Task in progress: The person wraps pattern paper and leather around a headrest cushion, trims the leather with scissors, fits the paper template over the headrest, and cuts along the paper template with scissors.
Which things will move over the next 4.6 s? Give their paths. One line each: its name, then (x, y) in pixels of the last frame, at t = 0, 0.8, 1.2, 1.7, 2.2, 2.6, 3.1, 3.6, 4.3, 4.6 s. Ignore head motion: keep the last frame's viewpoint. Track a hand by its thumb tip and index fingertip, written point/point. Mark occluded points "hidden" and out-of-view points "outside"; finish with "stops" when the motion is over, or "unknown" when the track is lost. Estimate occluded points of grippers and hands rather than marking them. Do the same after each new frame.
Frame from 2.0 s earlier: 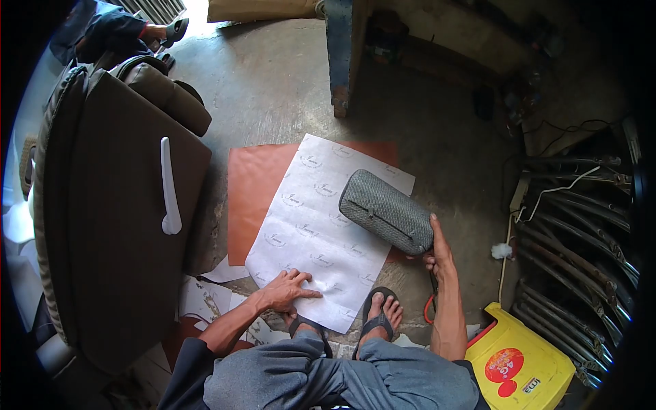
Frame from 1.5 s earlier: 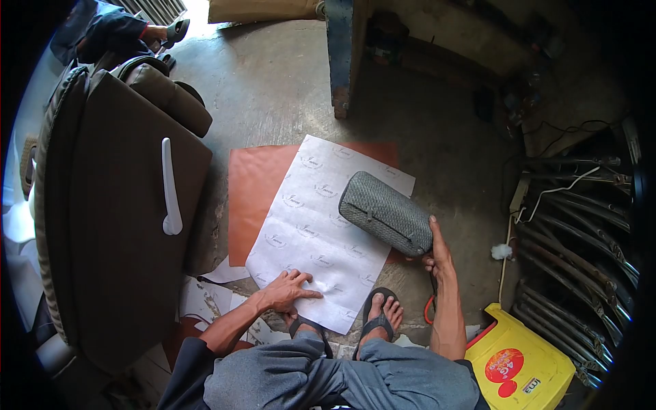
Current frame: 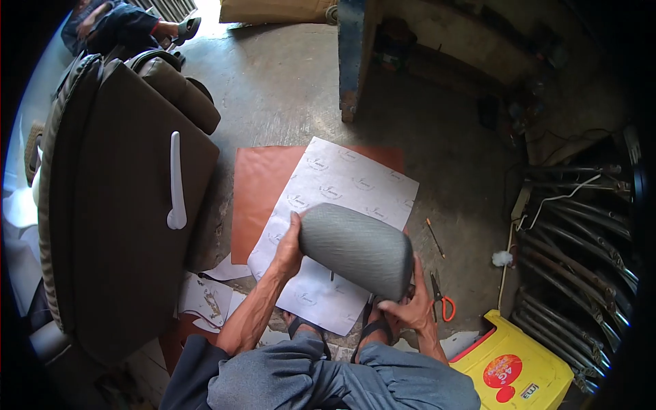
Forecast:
grey fabric headrest: (356, 251) (305, 269) (305, 268) (307, 266) (308, 265) (323, 263) (343, 269) (346, 264) (378, 246) (378, 246)
leather sheet with white printed backing: (338, 200) (338, 200) (338, 200) (338, 200) (338, 200) (338, 200) (338, 200) (336, 222) (263, 242) (378, 261)
left hand: (297, 213)/(322, 217) (295, 217)/(312, 221) (300, 223)/(310, 218) (310, 231)/(312, 217) (300, 222)/(313, 220) (294, 218)/(316, 223) (302, 251)/(304, 252) (268, 248)/(253, 241) (237, 174)/(256, 165) (293, 346)/(301, 319)
right hand: (380, 305)/(410, 255) (335, 317)/(334, 285) (334, 317)/(334, 282) (337, 313)/(338, 278) (337, 313)/(339, 278) (353, 307)/(356, 267) (385, 294)/(394, 258) (381, 271)/(393, 258) (389, 260)/(397, 244) (413, 265)/(480, 202)

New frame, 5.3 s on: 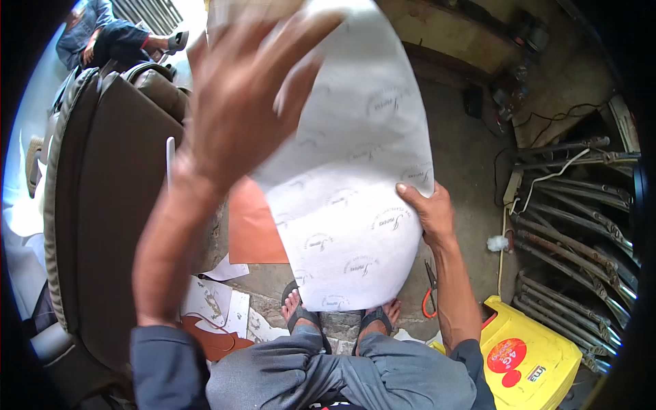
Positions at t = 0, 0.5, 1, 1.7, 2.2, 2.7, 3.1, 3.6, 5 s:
leather sheet with white printed backing: (343, 164) (366, 211) (373, 207) (380, 210) (384, 208) (373, 208) (367, 211) (368, 205) (371, 204)
left hand: (307, 61)/(325, 28) (309, 231)/(309, 227) (308, 230)/(306, 217) (298, 241)/(296, 237) (315, 241)/(312, 239) (315, 241)/(312, 242) (313, 250)/(309, 249) (310, 248)/(299, 227) (360, 248)/(375, 229)
right hand: (400, 187)/(402, 176) (426, 241)/(431, 231) (424, 242)/(429, 227) (427, 255)/(428, 247) (445, 246)/(447, 239) (447, 250)/(449, 245) (443, 260)/(455, 246) (368, 264)/(356, 224) (392, 267)/(380, 242)

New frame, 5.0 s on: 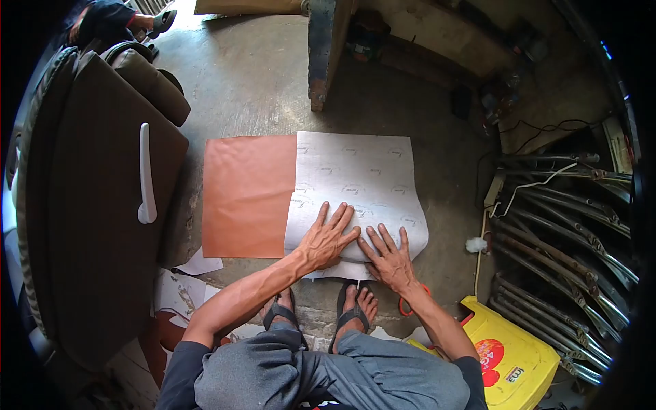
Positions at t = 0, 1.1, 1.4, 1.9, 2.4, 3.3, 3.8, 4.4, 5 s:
leather sheet with white printed backing: (356, 203) (362, 204) (366, 203) (360, 204) (354, 198) (342, 198) (344, 200) (351, 204) (350, 203)
grey pen with orange ends: hidden hidden hidden hidden (396, 235) (352, 233) (358, 235) (354, 237) (367, 245)
left hand: (339, 245)/(355, 227) (335, 261)/(368, 229) unknown
right hand: (371, 265)/(360, 240) (426, 251)/(434, 242) (381, 252)/(403, 235) (412, 237)/(418, 226) (393, 230)/(390, 213) (358, 228)/(350, 208) (364, 226)/(359, 210) (355, 234)/(357, 221) (358, 245)/(363, 231)

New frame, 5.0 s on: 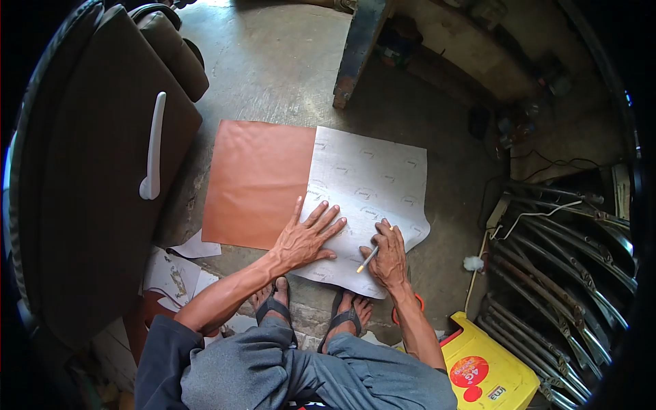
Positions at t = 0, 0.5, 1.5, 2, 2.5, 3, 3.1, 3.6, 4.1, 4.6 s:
leather sheet with white printed backing: (364, 207) (368, 207) (367, 215) (367, 211) (368, 220) (362, 219) (362, 220) (366, 219) (366, 218) (366, 212)
grey pen with orange ends: (374, 251) (375, 241) (382, 265) (376, 270) (375, 273) (378, 272) (379, 270) (387, 258) (377, 271) (375, 272)
left hand: (334, 258)/(344, 220) (351, 255)/(355, 211) (308, 254)/(362, 225) (320, 246)/(361, 232) (315, 255)/(359, 236) (313, 256)/(359, 231) (312, 259)/(359, 233) (316, 268)/(358, 232) (319, 261)/(358, 231) (322, 251)/(357, 237)
right hand: (365, 250)/(373, 236) (363, 236)/(370, 219) (371, 280)/(372, 244) (365, 279)/(370, 247) (367, 282)/(368, 253) (370, 283)/(369, 249) (366, 280)/(372, 244) (373, 272)/(375, 233) (368, 282)/(365, 251) (372, 276)/(363, 256)

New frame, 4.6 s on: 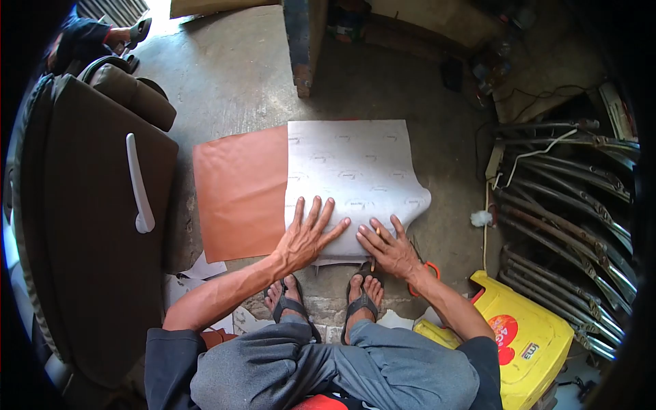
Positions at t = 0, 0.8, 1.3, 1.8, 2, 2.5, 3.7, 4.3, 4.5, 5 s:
leather sheet with white printed backing: (352, 192) (350, 189) (347, 189) (346, 184) (347, 184) (349, 185) (348, 188) (350, 194) (344, 189) (309, 173)
grey pen with orange ends: (375, 249) (365, 209) (369, 175) (363, 174) (355, 170) (346, 169) (340, 170) (429, 239) (403, 248) (391, 230)
left hand: (318, 241)/(347, 218) (321, 247)/(348, 229) (324, 248)/(348, 230) (322, 249)/(348, 232) (323, 252)/(348, 231) (323, 256)/(348, 234) (326, 260)/(348, 236) (313, 245)/(291, 223) (292, 185)/(275, 168) (241, 155)/(247, 137)
right hand: (374, 254)/(358, 236) (353, 204)/(351, 195) (349, 166)/(348, 181) (345, 184)/(343, 188) (342, 181)/(342, 192) (337, 183)/(342, 195) (335, 184)/(342, 197) (416, 223)/(411, 227) (374, 225)/(373, 229) (389, 199)/(403, 198)

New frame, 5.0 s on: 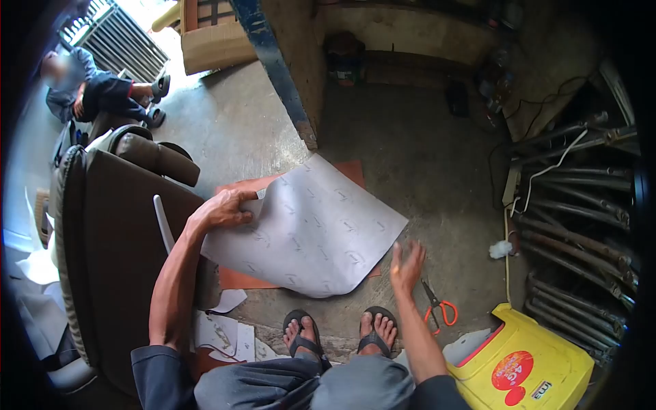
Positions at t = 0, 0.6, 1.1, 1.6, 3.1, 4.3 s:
leather sheet with white printed backing: (311, 228) (325, 229) (331, 227) (392, 231) (378, 227) (374, 225)
grey pen with orange ends: (400, 274) (390, 255) (399, 259) (463, 299) (461, 290) (461, 290)
orange-handled scissors: (436, 303) (436, 303) (436, 303) (436, 303) (397, 303) (394, 284)
left hand: (248, 216)/(254, 199) (294, 166)/(291, 169) (282, 175)/(280, 177) (339, 250)/(332, 227) (383, 281)/(386, 283) (380, 280)/(383, 284)
right hand: (395, 245)/(411, 241) (391, 239)/(402, 234) (404, 242)/(412, 240) (468, 305)/(482, 291) (392, 310)/(393, 318) (387, 285)/(388, 293)

